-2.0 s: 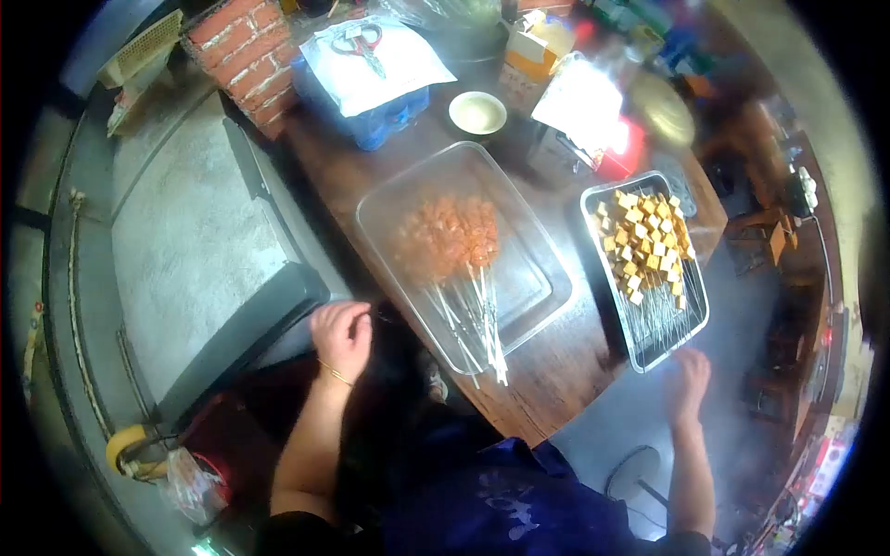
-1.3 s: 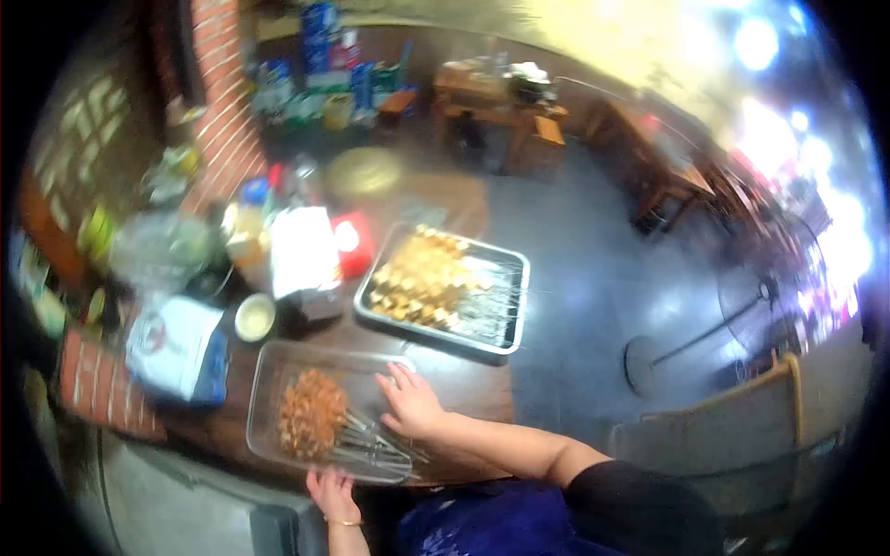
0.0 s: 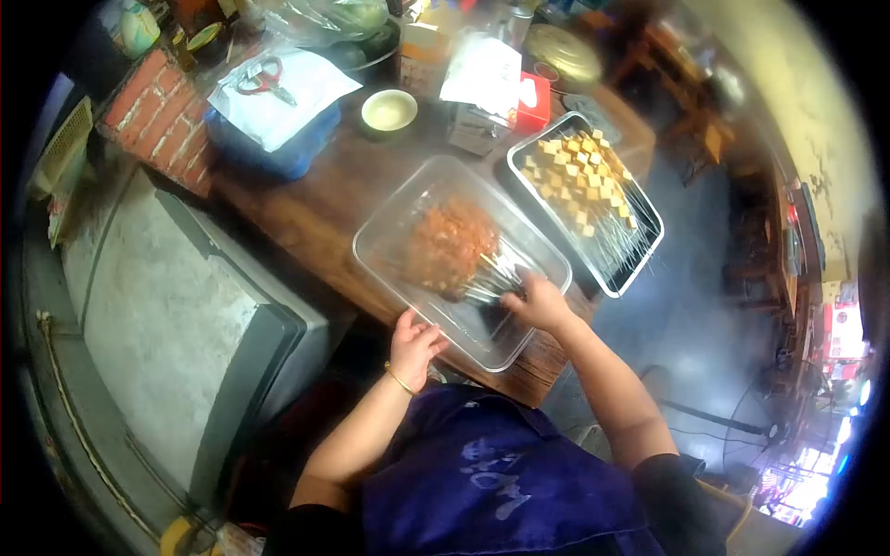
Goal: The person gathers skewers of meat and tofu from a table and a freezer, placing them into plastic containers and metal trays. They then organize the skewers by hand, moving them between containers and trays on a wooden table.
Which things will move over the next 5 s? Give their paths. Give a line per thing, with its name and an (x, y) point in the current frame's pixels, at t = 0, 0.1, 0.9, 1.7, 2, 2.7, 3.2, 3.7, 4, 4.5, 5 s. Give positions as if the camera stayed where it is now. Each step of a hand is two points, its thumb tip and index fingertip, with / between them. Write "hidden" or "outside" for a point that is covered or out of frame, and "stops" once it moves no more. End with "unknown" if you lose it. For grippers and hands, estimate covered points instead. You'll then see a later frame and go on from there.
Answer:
clear plastic container: (462, 263) (459, 263) (462, 261) (462, 261) (462, 261) (459, 260) (451, 283) (641, 298) (730, 300) (759, 278) (781, 242)
bunch of orange marinated meat skewers: (469, 250) (460, 256) (471, 240) (478, 239) (466, 241) (468, 241) (463, 267) (656, 282) (739, 287) (764, 274) (784, 242)
bunch of dark meat and garlic skewers: hidden hidden (422, 279) (422, 279) (422, 279) (422, 279) (410, 295) (631, 309) (733, 291) (763, 255) (783, 222)
left hand: (436, 326)/(420, 306) (430, 333)/(418, 313) (400, 338)/(402, 327) (400, 334)/(402, 325) (400, 331)/(402, 322) (340, 316)/(341, 305) (418, 331)/(406, 323) (630, 354)/(621, 350) (720, 317)/(717, 309) (748, 265)/(749, 255) (776, 227)/(770, 219)
right hand: (510, 299)/(518, 264) (493, 303)/(504, 292) (516, 281)/(515, 258) (522, 266)/(525, 256) (504, 276)/(501, 274) (530, 270)/(539, 242) (541, 285)/(542, 279) (692, 299)/(688, 286) (748, 320)/(748, 308) (766, 310)/(763, 307) (783, 273)/(783, 272)

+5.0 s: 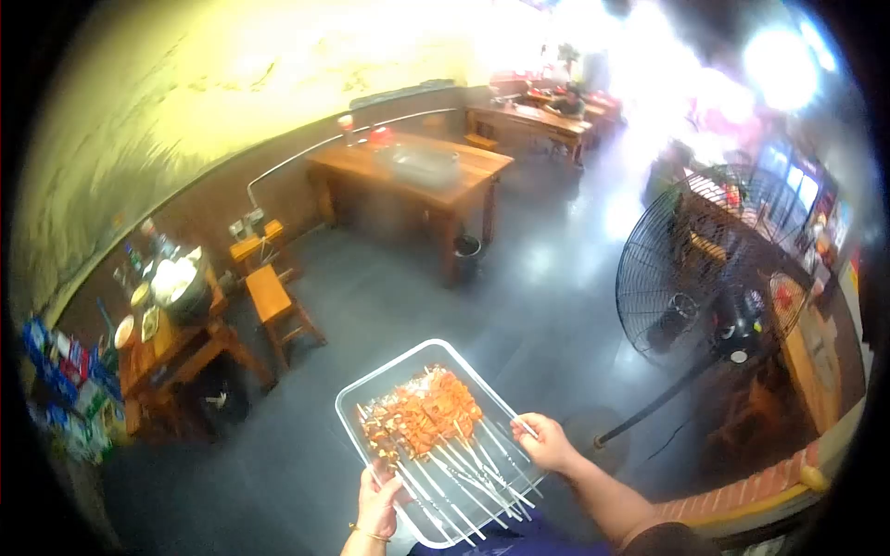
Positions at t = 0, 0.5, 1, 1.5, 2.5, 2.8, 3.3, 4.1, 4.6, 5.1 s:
clear plastic container: (438, 442) (370, 256) (317, 205) (338, 163) (349, 163) (345, 156) stops
bunch of orange marinated meat skewers: (439, 423) (370, 242) (316, 194) (338, 155) (352, 160) (349, 154) stops
bunch of dark meat and garlic skewers: (384, 446) (331, 257) (292, 206) (320, 164) (337, 162) stops
stack of metal trays: (420, 161) (420, 161) (420, 161) (418, 158) (426, 170) (421, 165) (414, 153) (413, 146) (392, 126) (394, 134)
left hand: (400, 479)/(380, 459) (344, 271)/(330, 267) (301, 198)/(292, 201) (327, 151)/(321, 156) (334, 152)/(334, 153) (333, 142)/(331, 141) (383, 137)/(388, 141) (386, 132)/(390, 132) (368, 123)/(374, 121) (373, 130)/(379, 130)
right hand: (520, 434)/(516, 425) (420, 226)/(416, 225) (393, 173)/(396, 169) (421, 138)/(423, 132) (429, 148)/(433, 151) (425, 143)/(430, 147) (423, 143)/(429, 147) (423, 144)/(427, 145) (398, 119)/(407, 117) (400, 129)/(407, 127)

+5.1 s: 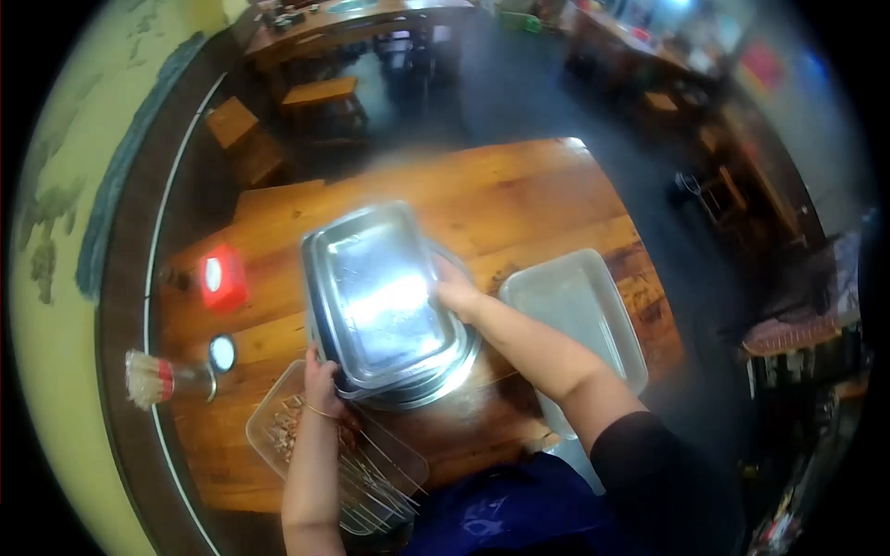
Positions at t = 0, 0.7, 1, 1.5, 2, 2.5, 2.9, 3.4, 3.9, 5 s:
bunch of orange marinated meat skewers: (350, 445) (350, 445) (350, 445) (350, 445) (350, 445) (350, 445) (354, 455) (342, 454) (377, 474) (621, 301)
bunch of dark meat and garlic skewers: (286, 439) (286, 439) (286, 439) (286, 439) (286, 439) (286, 439) (330, 478) (325, 475) (338, 508) (600, 308)
stack of metal trays: (381, 297) (365, 308) stops
stack of translucent white plastic containers: (574, 334) (567, 338) (556, 329) (469, 264) (487, 254) stops
clear plastic container: hidden hidden hidden hidden (586, 254) (605, 319) (617, 313) stops
left hand: (338, 367)/(328, 338) (402, 408)/(384, 384) (561, 425)/(538, 403) (544, 459)/(531, 449) (469, 540)/(458, 534) outside/(340, 549) (356, 520)/(357, 511) (363, 504)/(361, 498) (408, 532)/(403, 524) (610, 348)/(606, 345)
right hand: (426, 288)/(419, 255) (628, 349)/(633, 331) (621, 348)/(624, 328) (550, 277)/(550, 256) (663, 298)/(661, 294) (638, 360)/(640, 342) (393, 493)/(390, 462) (376, 503)/(371, 482) (442, 510)/(431, 501) (635, 340)/(632, 334)

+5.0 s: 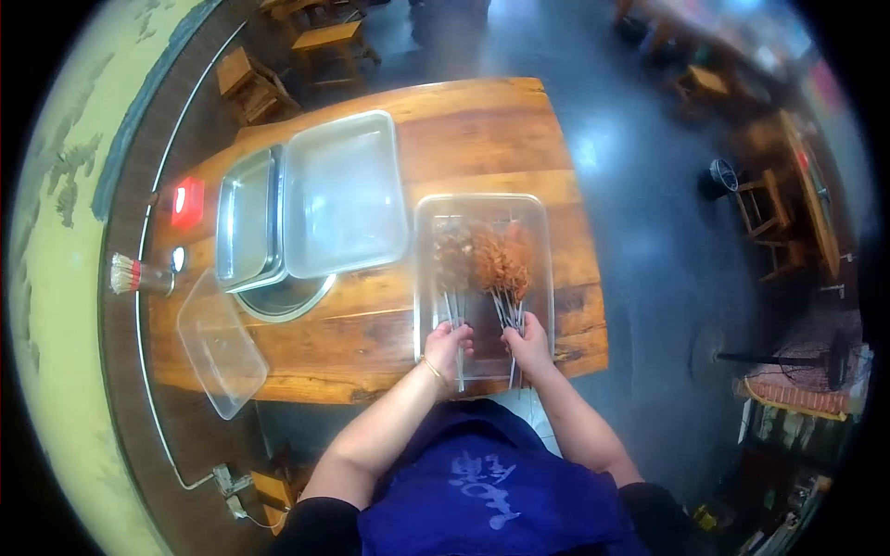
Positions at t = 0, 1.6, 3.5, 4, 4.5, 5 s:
bunch of orange marinated meat skewers: (503, 275) (590, 315) hidden hidden hidden hidden
bunch of dark meat and garlic skewers: (452, 272) (558, 323) hidden hidden hidden hidden
left hand: (466, 327)/(464, 321) (584, 447)/(584, 439) (786, 434)/(784, 434) (795, 475)/(795, 475) (772, 523)/(770, 523) (755, 553)/(752, 555)
right hand: (507, 330)/(509, 321) (657, 553)/(654, 549) (787, 492)/(789, 490) (769, 527)/(765, 530) (764, 531)/(756, 541) (761, 537)/(754, 544)

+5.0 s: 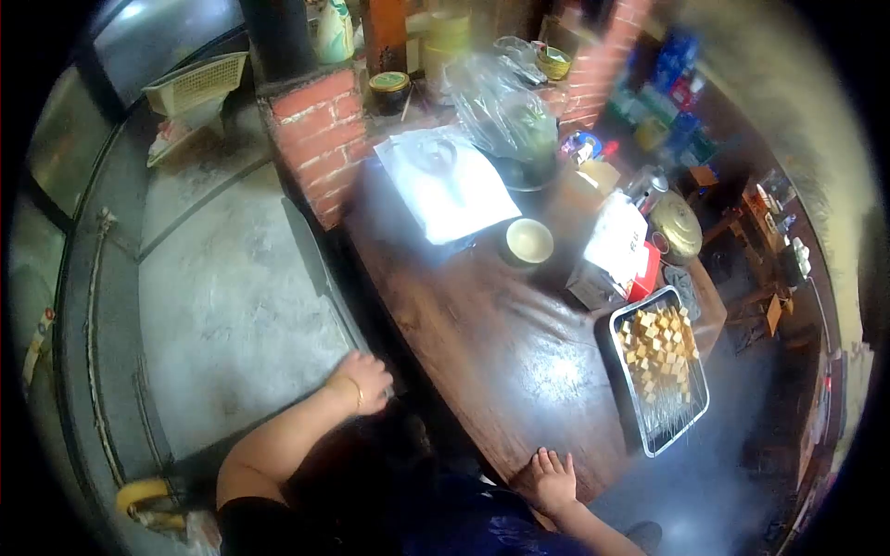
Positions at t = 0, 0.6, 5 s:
gray chest freezer lid: (243, 313) (157, 316) (76, 314)
clear container of pink raw meat skewers: hidden (176, 359) (487, 341)
left hand: (383, 400)/(381, 385) (247, 513)/(215, 488) (113, 449)/(100, 443)
right hand: (519, 488)/(538, 455) (517, 437)/(517, 423) (528, 356)/(555, 343)

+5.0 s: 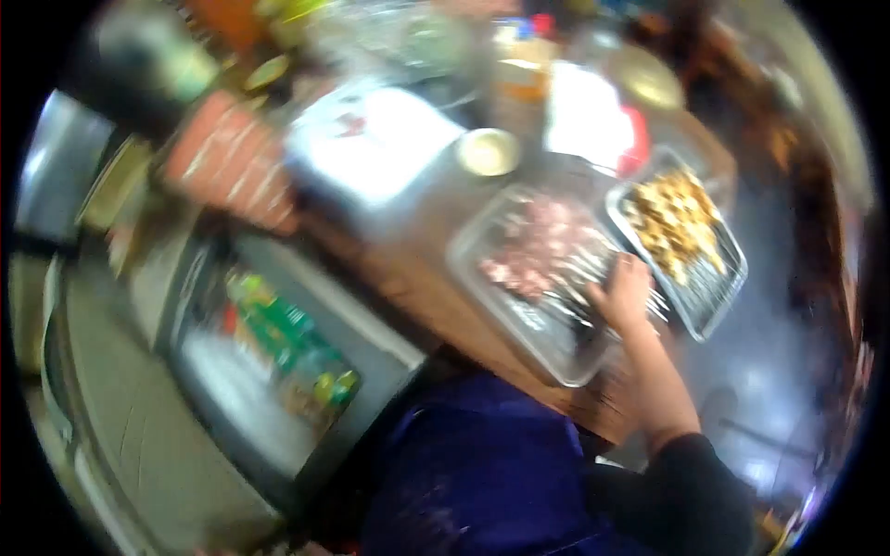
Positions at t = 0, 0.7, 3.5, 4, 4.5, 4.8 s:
gray chest freezer lid: (132, 431) (174, 494) hidden (153, 445) (176, 500) (201, 509)
green and yellow plastic food bag: (292, 341) (292, 341) hidden (663, 221) (628, 330) (628, 330)
left hand: (216, 548)/(202, 548) outside unknown
right hand: (595, 283)/(619, 260) (395, 368)/(373, 332) unknown

